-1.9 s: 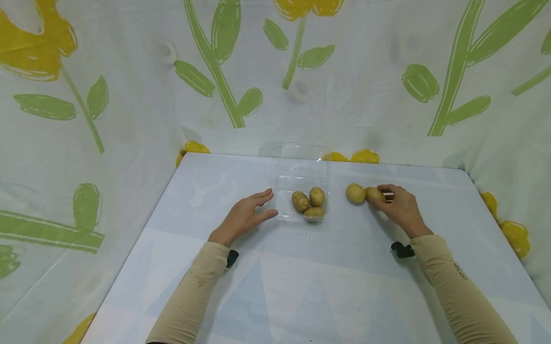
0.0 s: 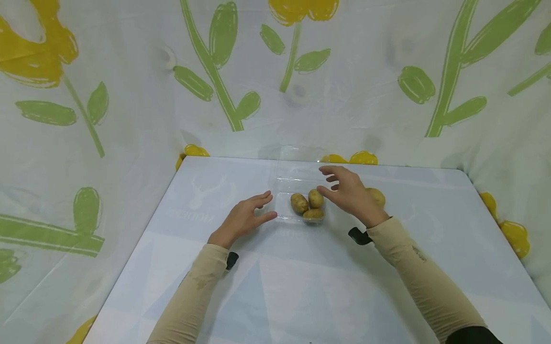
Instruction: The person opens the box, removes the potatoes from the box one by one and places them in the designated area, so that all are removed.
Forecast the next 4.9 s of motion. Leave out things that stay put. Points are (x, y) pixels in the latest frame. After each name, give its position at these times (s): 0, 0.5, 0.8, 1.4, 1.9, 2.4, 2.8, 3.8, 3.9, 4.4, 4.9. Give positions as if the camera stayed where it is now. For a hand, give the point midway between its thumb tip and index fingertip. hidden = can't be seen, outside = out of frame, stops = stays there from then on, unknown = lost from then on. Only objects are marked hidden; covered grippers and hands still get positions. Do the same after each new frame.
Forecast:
right hand: (317, 180) (296, 189) (291, 189) (286, 194) (285, 200) (285, 203) (287, 204) (292, 204) (291, 204) (292, 207) (300, 198)

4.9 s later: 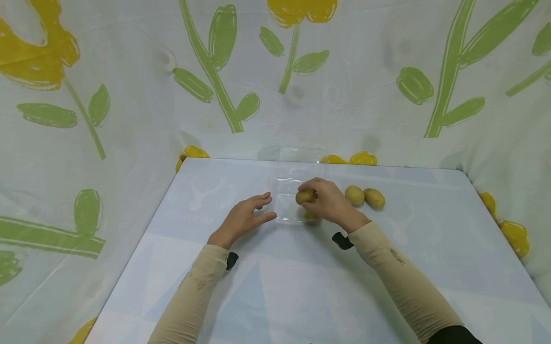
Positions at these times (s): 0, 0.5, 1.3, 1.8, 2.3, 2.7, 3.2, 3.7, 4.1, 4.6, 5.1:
brownish oval potato: (306, 197) (323, 182) (368, 175) (388, 177) (396, 187) (394, 192) (391, 195) (393, 200) stops
right hand: (300, 199) (319, 184) (367, 176) (387, 177) (394, 184) (392, 188) (389, 190) (393, 194) (391, 195) (391, 195) (398, 185)

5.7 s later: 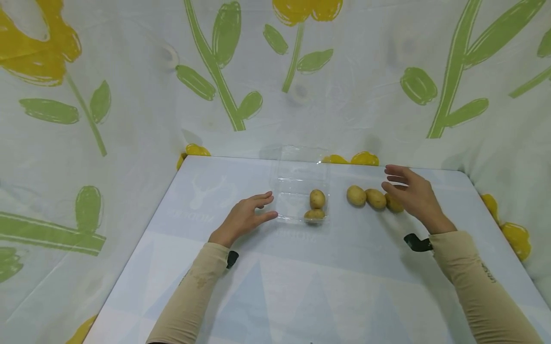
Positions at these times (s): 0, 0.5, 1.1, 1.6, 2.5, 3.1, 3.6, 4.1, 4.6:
plump yellow potato: (317, 199) (317, 199) (317, 199) (317, 199) (314, 201) (308, 202) stops
right hand: (383, 176) (363, 178) (338, 183) (311, 193) (311, 203) (300, 203) (302, 207) (303, 206) (299, 203)

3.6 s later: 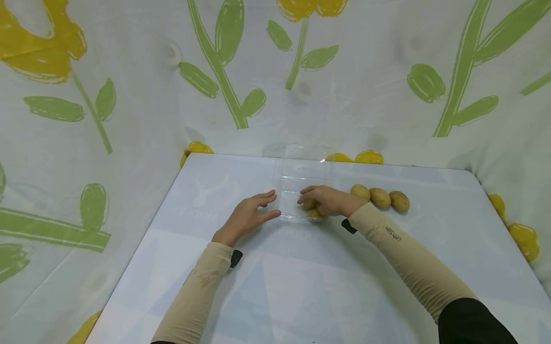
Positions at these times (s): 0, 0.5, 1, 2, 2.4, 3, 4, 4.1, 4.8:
plump yellow potato: (311, 203) (310, 202) (307, 201) (318, 191) (350, 192) (405, 202) (405, 219) stops
right hand: (305, 206) (306, 205) (302, 202) (315, 197) (347, 198) (400, 206) (402, 221) stops

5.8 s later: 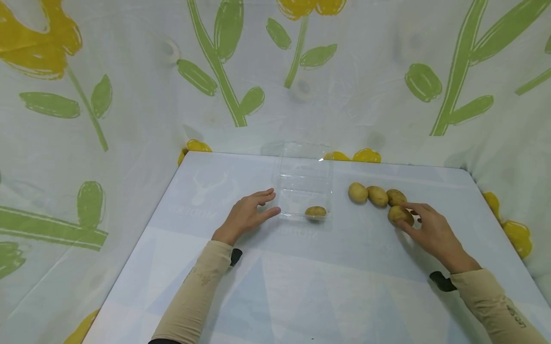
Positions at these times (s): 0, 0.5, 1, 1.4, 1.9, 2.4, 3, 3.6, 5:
oblong yellow potato: (316, 213) (316, 213) (316, 213) (316, 213) (316, 213) (316, 213) (316, 213) (316, 213) (309, 203)
right hand: (399, 215) (397, 209) (387, 205) (377, 203) (356, 199) (337, 194) (320, 189) (308, 207) (305, 207)

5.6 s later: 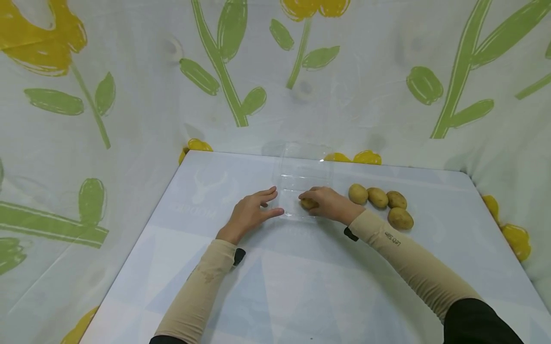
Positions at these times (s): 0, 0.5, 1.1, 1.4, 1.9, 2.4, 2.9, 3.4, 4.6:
oblong yellow potato: (309, 204) (310, 198) (327, 196) (344, 198) (373, 206) (401, 216) (409, 223) (408, 228) (401, 236)
right hand: (302, 207) (304, 202) (320, 199) (338, 202) (368, 211) (395, 217) (403, 224) (402, 231) (400, 231)

